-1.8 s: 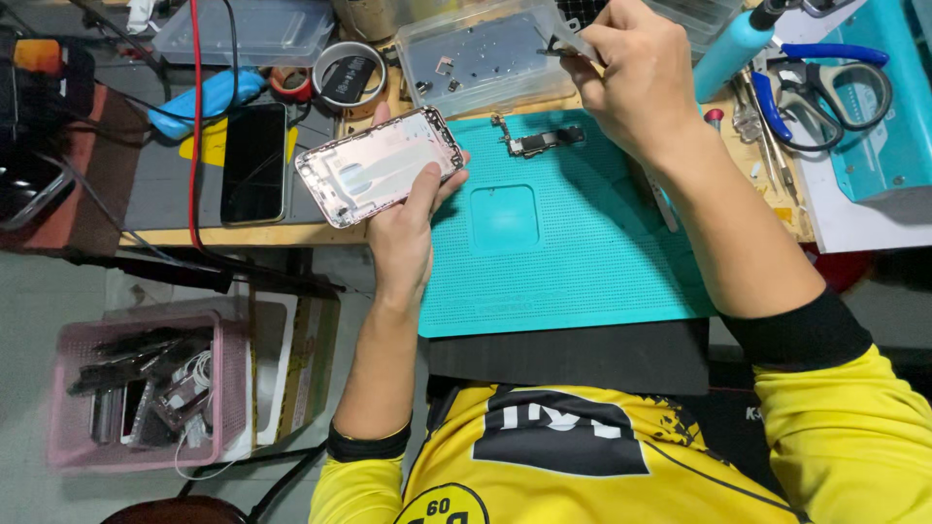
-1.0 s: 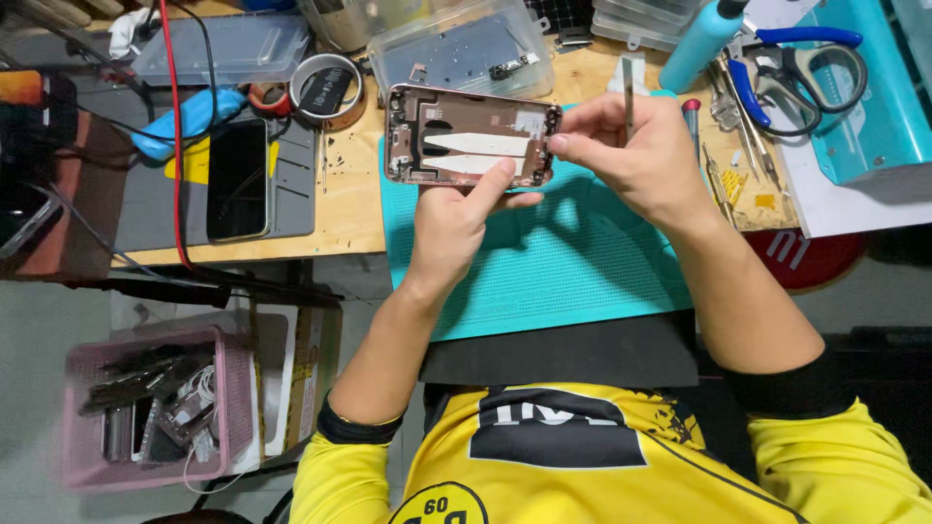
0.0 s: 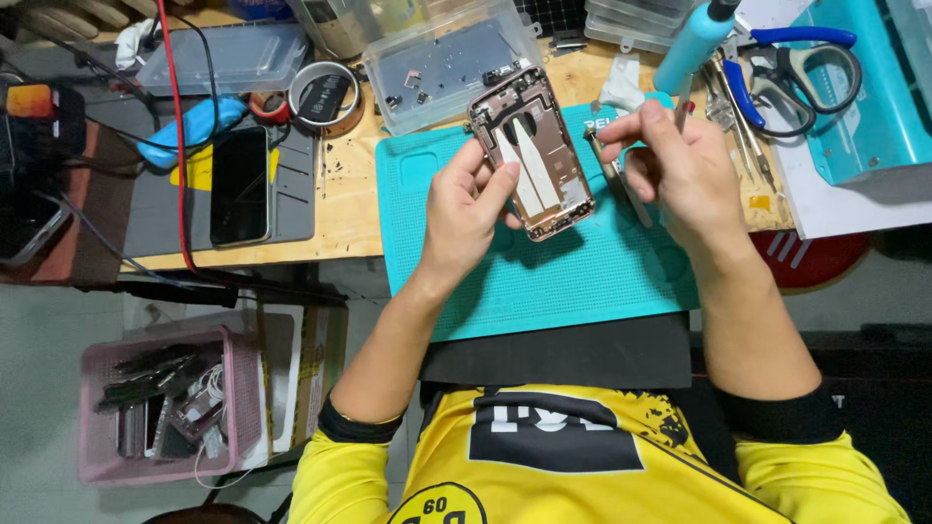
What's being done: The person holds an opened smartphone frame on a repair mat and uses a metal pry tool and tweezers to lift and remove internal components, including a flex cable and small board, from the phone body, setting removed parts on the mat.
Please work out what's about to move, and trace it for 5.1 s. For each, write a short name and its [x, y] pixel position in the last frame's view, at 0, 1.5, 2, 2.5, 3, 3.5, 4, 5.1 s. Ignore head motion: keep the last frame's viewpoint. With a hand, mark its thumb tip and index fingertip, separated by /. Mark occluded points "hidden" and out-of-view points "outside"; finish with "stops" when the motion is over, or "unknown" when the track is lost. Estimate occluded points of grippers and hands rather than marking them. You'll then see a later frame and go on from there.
rose-gold opened smartphone frame: [532, 154] [534, 166] [536, 162] [531, 161] [534, 162] [534, 162] [536, 165] [519, 184]
metal tweezers: [680, 124] hidden [663, 203] hidden hidden hidden hidden hidden
gold precision screwdriver: [603, 157] [597, 153] [628, 117] [618, 116] [607, 121] [603, 120] [596, 118] [583, 144]
left hand: [513, 162]/[523, 148] [512, 189]/[537, 135] [513, 186]/[517, 162] [513, 171]/[514, 156] [515, 173]/[516, 159] [520, 170]/[521, 156] [525, 170]/[524, 152] [500, 195]/[505, 178]
right hand: [654, 106]/[611, 138] [596, 171]/[618, 164] [621, 131]/[639, 134] [606, 143]/[622, 101] [600, 144]/[613, 83] [593, 143]/[600, 82] [578, 137]/[579, 95] [569, 165]/[567, 127]

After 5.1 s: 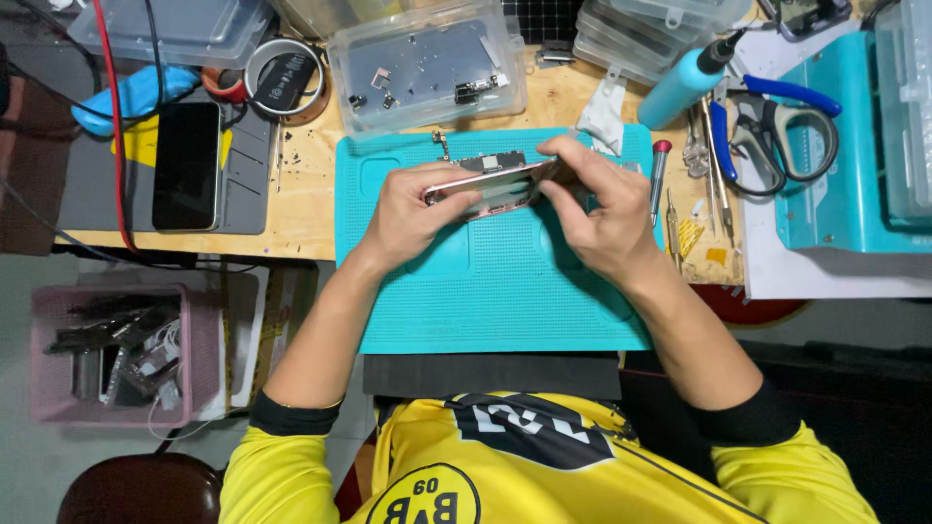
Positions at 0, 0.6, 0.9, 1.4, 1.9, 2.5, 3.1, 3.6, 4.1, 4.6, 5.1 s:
rose-gold opened smartphone frame: [492, 189] [502, 176] [498, 173] [496, 178] [500, 186] [510, 185] [522, 188] [516, 179] [494, 171] [494, 169] [507, 175]
gold precision screwdriver: [558, 164] [565, 154] [569, 149] [555, 156] [545, 165] [545, 169] [566, 165] [566, 157] [554, 146] [569, 132] [603, 138]
left hand: [471, 199]/[479, 180] [481, 187]/[488, 167] [484, 180]/[489, 159] [484, 186]/[488, 171] [484, 195]/[487, 179] [506, 200]/[505, 175] [504, 202]/[524, 168] [498, 190]/[498, 156] [477, 174]/[470, 153] [477, 171]/[472, 150] [479, 182]/[480, 164]
right hand: [541, 183]/[542, 147] [550, 169]/[560, 130] [544, 159]/[561, 118] [530, 161]/[542, 127] [539, 178]/[537, 139] [539, 187]/[538, 145] [548, 183]/[564, 144] [544, 171]/[554, 135] [532, 156]/[536, 116] [543, 158]/[565, 80] [583, 166]/[629, 89]

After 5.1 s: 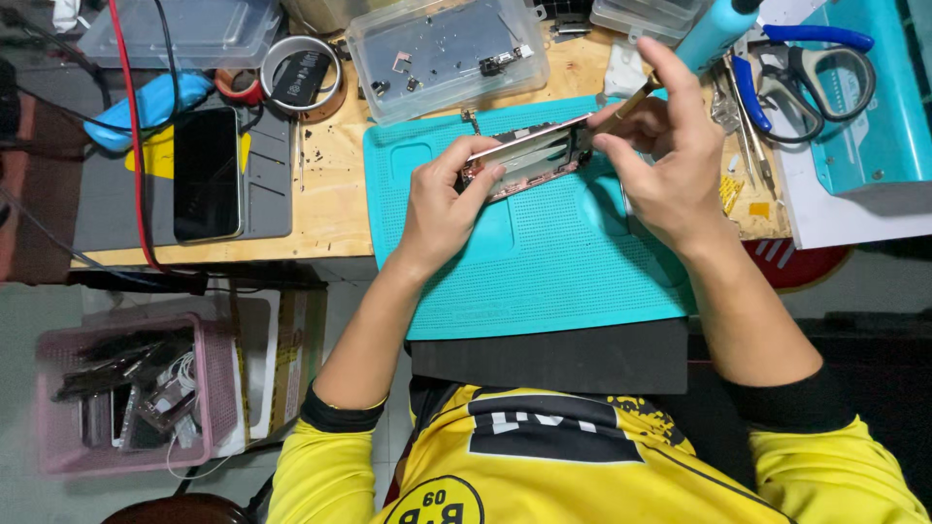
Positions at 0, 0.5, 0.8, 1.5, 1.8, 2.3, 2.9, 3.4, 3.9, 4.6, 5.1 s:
rose-gold opened smartphone frame: [527, 159] [523, 151] [522, 157] [528, 158] [545, 167] [543, 170] [543, 168] [527, 164] [523, 159] stops
gold precision screwdriver: [626, 106] [560, 26] [460, 27] [632, 57] [650, 141] [629, 141] [617, 141] [583, 121] [573, 119] stops
left hand: [500, 168]/[498, 150] [497, 149]/[491, 137] [504, 149]/[499, 138] [498, 161]/[495, 149] [509, 177]/[511, 160] [508, 178]/[505, 164] [509, 177]/[506, 163] [505, 169]/[496, 150] [503, 163]/[497, 138] stops
right hand: [606, 139]/[651, 51] outside outside [604, 62]/[617, 49] [626, 162]/[662, 111] [610, 156]/[637, 111] [593, 157]/[612, 108] [567, 142]/[571, 93] [549, 137]/[553, 88] [562, 142]/[562, 90] [558, 143]/[558, 88]

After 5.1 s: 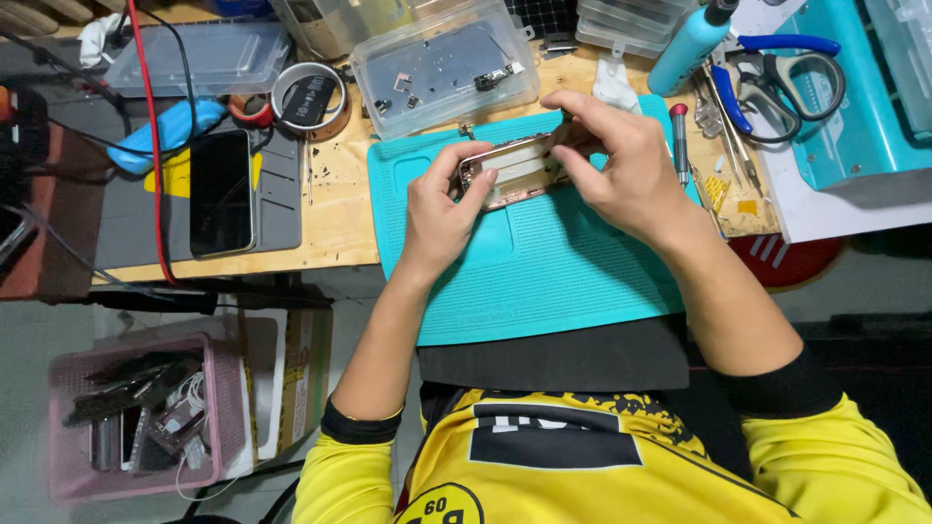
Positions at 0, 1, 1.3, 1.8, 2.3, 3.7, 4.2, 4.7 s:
rose-gold opened smartphone frame: [517, 170] [517, 172] [522, 172] [523, 171] [527, 171] [524, 148] [549, 153] [553, 153]
gold precision screwdriver: [562, 130] [576, 128] [594, 122] [585, 131] [608, 84] [586, 133] [608, 94] [606, 141]
left hand: [493, 173]/[488, 151] [483, 172]/[485, 152] [484, 173]/[485, 152] [486, 172]/[489, 153] [489, 170]/[491, 153] [513, 181]/[462, 107] [494, 148]/[501, 142] [496, 166]/[500, 148]
right hand: [552, 152]/[549, 100] [559, 160]/[574, 75] [573, 153]/[595, 80] [565, 157]/[577, 138] [570, 103]/[581, 88] [546, 142]/[586, 160] [601, 104]/[597, 110] [594, 143]/[585, 138]

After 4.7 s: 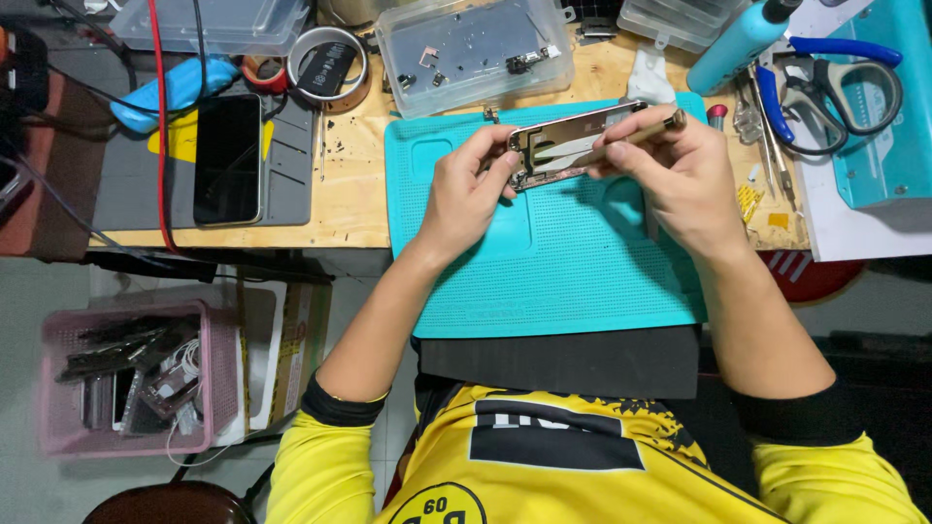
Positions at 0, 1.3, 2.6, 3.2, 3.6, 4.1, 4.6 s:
rose-gold opened smartphone frame: [577, 146] [581, 144] [581, 170] [576, 169] [550, 156] [540, 155] [541, 152]
gold precision screwdriver: [635, 138] [665, 118] [625, 145] [607, 144] [573, 133] [561, 120] [559, 114]
left hand: [516, 154]/[522, 136] [507, 144]/[523, 113] [525, 183]/[543, 136] [536, 178]/[530, 154] [522, 167]/[511, 153] [516, 159]/[507, 145] [519, 152]/[509, 138]
right hand: [622, 139]/[613, 133] [664, 120]/[685, 90] [609, 172]/[633, 119] [592, 164]/[602, 105] [540, 144]/[551, 94] [529, 131]/[540, 75] [533, 124]/[531, 63]

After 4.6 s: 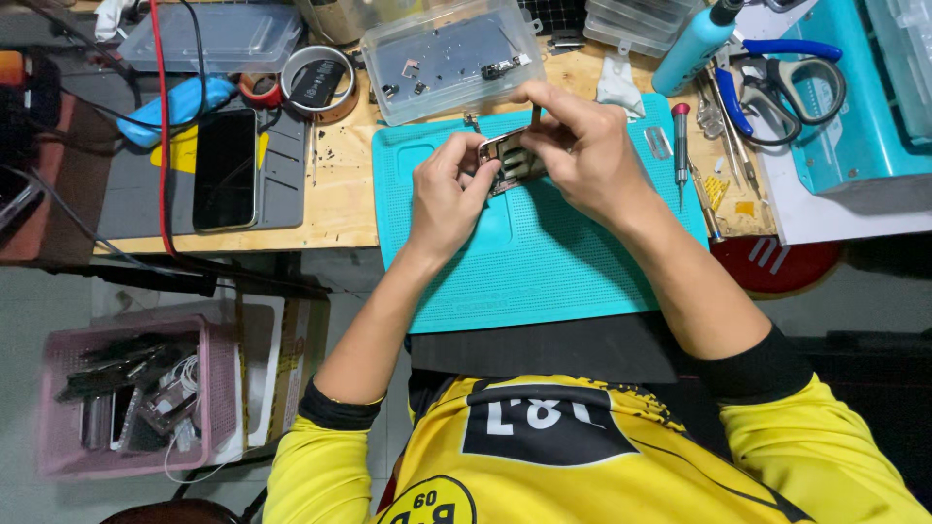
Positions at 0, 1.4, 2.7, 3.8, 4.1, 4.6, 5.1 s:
right hand: [511, 127]/[505, 71] [513, 120]/[504, 71] [529, 134]/[522, 86] [525, 145]/[516, 89] [526, 144]/[521, 85] [531, 145]/[523, 86] [528, 153]/[517, 88]

